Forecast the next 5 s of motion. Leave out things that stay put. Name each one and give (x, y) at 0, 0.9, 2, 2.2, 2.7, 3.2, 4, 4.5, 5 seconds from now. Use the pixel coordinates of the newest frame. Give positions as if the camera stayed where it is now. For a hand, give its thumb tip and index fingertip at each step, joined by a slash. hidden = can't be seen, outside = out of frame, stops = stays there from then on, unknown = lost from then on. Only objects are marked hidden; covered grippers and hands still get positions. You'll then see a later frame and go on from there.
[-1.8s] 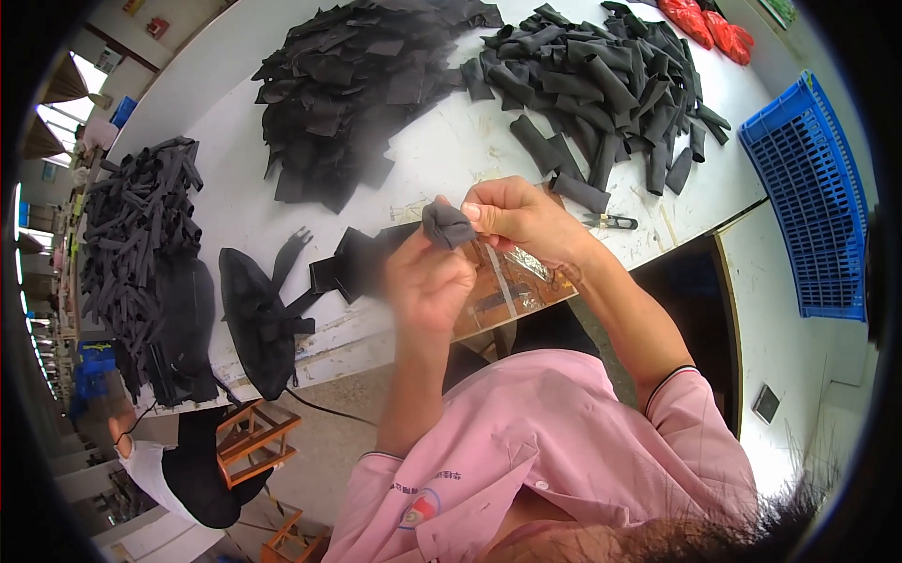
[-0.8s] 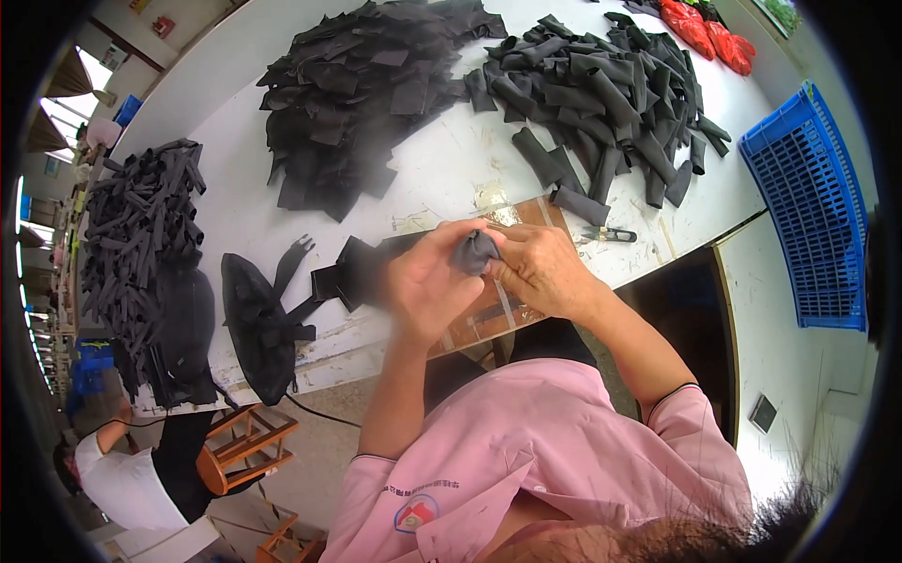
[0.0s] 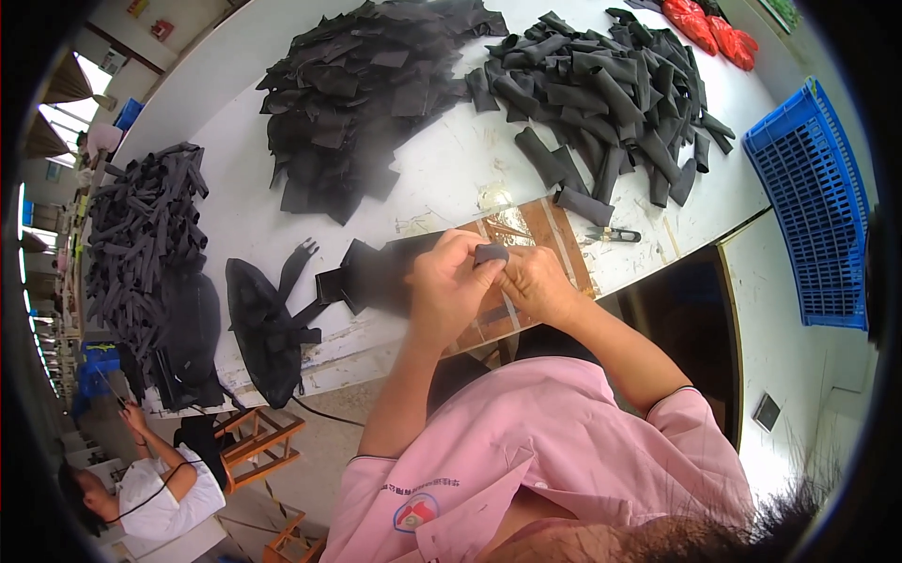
black fabric sleeve: (368, 274) (368, 274) (463, 313) (464, 317) (472, 322) (462, 313) (477, 337) (472, 326) (470, 262)
left hand: (499, 269)/(499, 255) (455, 259)/(454, 251) (436, 310)/(426, 302) (464, 318)/(457, 317) (464, 328)/(460, 324) (453, 317)/(448, 311) (466, 338)/(466, 307) (462, 306)/(456, 295) (441, 250)/(456, 226)
right hand: (486, 281)/(494, 276) (476, 288)/(501, 282) (463, 316)/(476, 313) (473, 321)/(484, 311) (475, 333)/(477, 315) (472, 322)/(472, 309) (482, 297)/(484, 310) (484, 301)/(491, 302) (482, 242)/(488, 263)

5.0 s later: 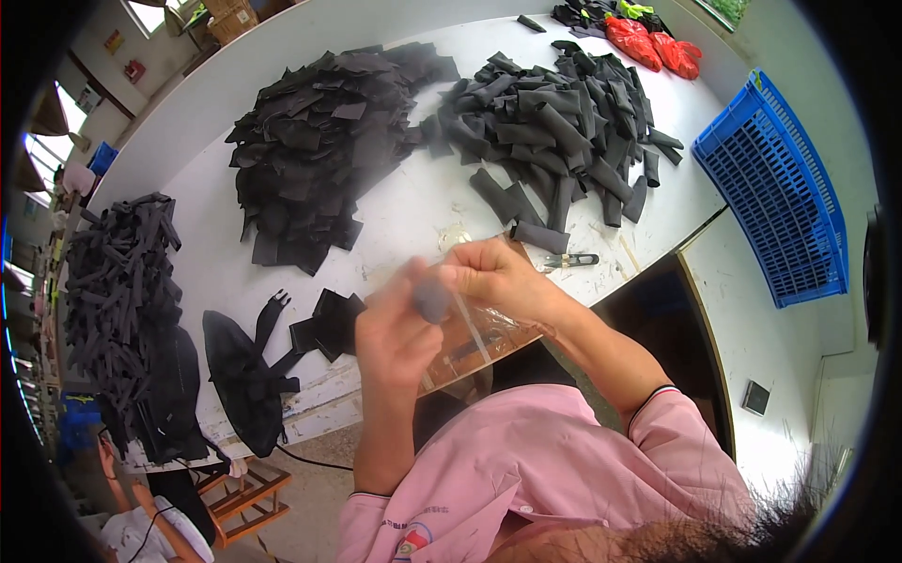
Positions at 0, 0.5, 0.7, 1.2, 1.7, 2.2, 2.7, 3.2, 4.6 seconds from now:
black fabric sleeve: (430, 297) (444, 311) (438, 308) (445, 300) (430, 298) (456, 289) (449, 297) (442, 300) hidden
black fabric sleeve: (335, 322) (335, 322) (335, 322) (335, 322) (335, 322) (335, 322) (335, 322) (335, 322) (446, 322)
left hand: (404, 289)/(416, 267) (420, 313)/(429, 289) (403, 306)/(416, 283) (427, 298)/(418, 277) (432, 303)/(428, 295) (461, 291)/(453, 276) (435, 298)/(434, 283) (420, 300)/(425, 288) (407, 349)/(408, 346)
right hand: (440, 278)/(449, 297) (447, 289)/(456, 309) (441, 288)/(451, 307) (450, 286)/(458, 302) (453, 313)/(459, 301) (454, 313)/(455, 307) (449, 315)/(460, 304) (450, 319)/(463, 312) (449, 339)/(465, 336)

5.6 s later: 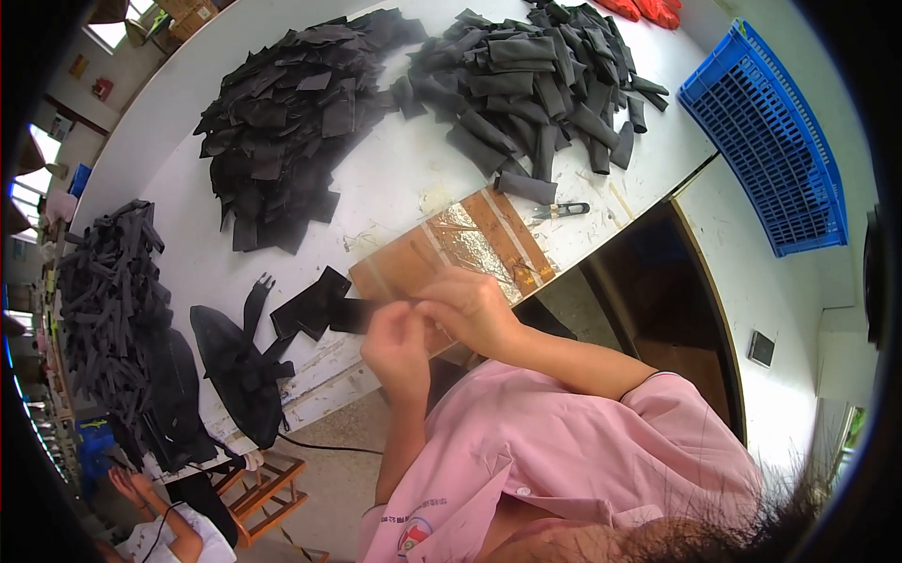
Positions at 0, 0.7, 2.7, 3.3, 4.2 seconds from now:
black fabric sleeve: (417, 303) (399, 283) (425, 258) (456, 243) (428, 257)
left hand: (416, 309)/(411, 307) (389, 322)/(376, 312) (397, 261)/(398, 242) (446, 247)/(438, 241) (381, 258)/(397, 247)
right hand: (430, 313)/(424, 295) (410, 316)/(416, 325) (435, 286)/(424, 246) (444, 271)/(452, 268) (435, 282)/(455, 273)

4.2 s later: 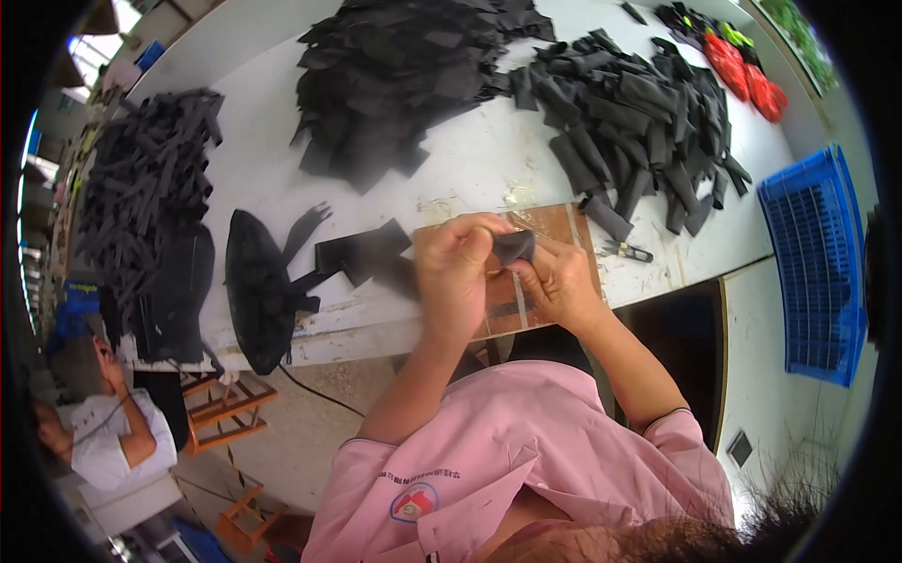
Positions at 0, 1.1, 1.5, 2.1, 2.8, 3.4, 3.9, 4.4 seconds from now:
black fabric sleeve: (366, 251) (397, 252) (466, 281) (465, 294) (481, 272) (487, 290) (491, 288) (512, 248)
left hand: (483, 234)/(500, 229) (358, 250)/(352, 248) (431, 290)/(431, 293) (471, 301)/(468, 304) (453, 293)/(448, 276) (479, 297)/(476, 278) (477, 294)/(474, 286) (497, 250)/(510, 206)
right hand: (508, 274)/(528, 273) (425, 286)/(431, 270) (464, 293)/(471, 286) (476, 312)/(481, 294) (490, 291)/(492, 308) (504, 290)/(509, 294) (506, 292)/(514, 295) (539, 224)/(534, 250)

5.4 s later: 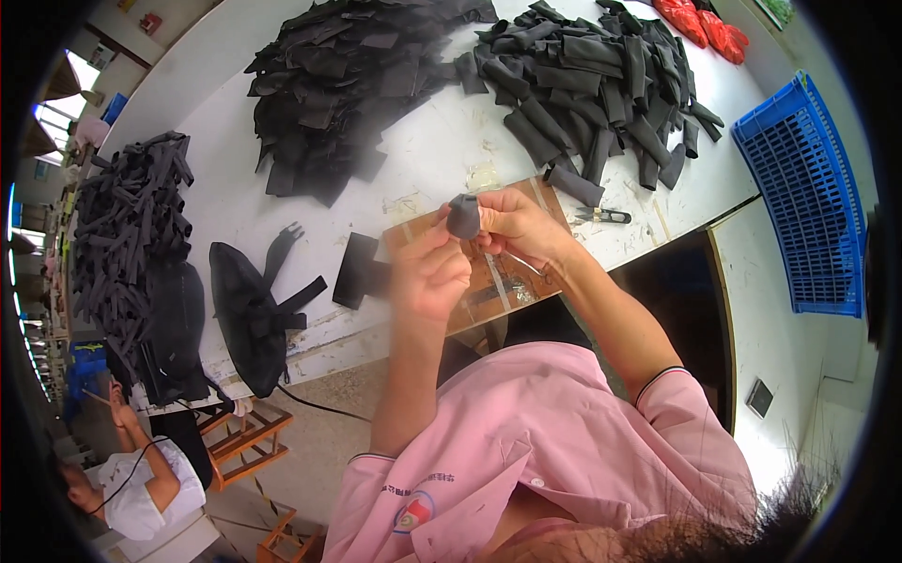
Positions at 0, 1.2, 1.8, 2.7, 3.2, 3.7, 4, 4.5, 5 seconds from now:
black fabric sleeve: (464, 217) (461, 227) (475, 237) (463, 240) hidden hidden hidden hidden hidden
black fabric sleeve: (354, 270) (354, 270) (354, 270) (354, 270) (352, 256) (424, 281) (447, 285) (454, 278) (451, 278)
left hand: (444, 223)/(448, 216) (467, 239)/(466, 225) (496, 242)/(497, 228) (442, 227)/(442, 215) (338, 263)/(328, 264) (424, 286)/(404, 263) (436, 290)/(416, 266) (444, 291)/(441, 291) (435, 294)/(437, 293)
right hand: (468, 208)/(468, 229) (477, 256)/(491, 244) (476, 261)/(482, 252) (471, 260)/(497, 252) (547, 147)/(518, 177) (424, 296)/(430, 259) (441, 297)/(442, 283) (464, 296)/(473, 285) (467, 304)/(475, 301)

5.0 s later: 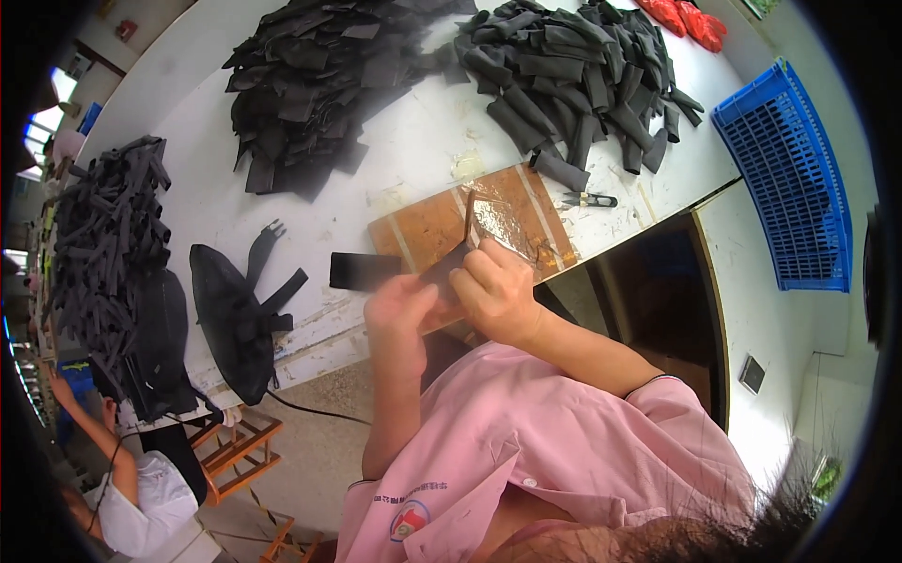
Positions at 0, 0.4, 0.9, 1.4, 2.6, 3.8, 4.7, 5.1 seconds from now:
black fabric sleeve: (444, 267) (439, 281) (439, 275) (426, 244) (435, 267) (466, 272) (466, 223) (467, 217)
left hand: (428, 285)/(430, 283) (440, 298)/(436, 295) (442, 290)/(434, 292) (433, 276)/(429, 277) (430, 288)/(423, 286) (469, 308)/(462, 255) (434, 210)/(447, 192) (441, 229)/(444, 213)
right hand: (462, 294)/(471, 290) (461, 321)/(449, 275) (446, 292)/(448, 278) (446, 283)/(447, 259) (446, 291)/(447, 279) (478, 256)/(477, 268) (473, 193)/(475, 219) (471, 203)/(479, 230)

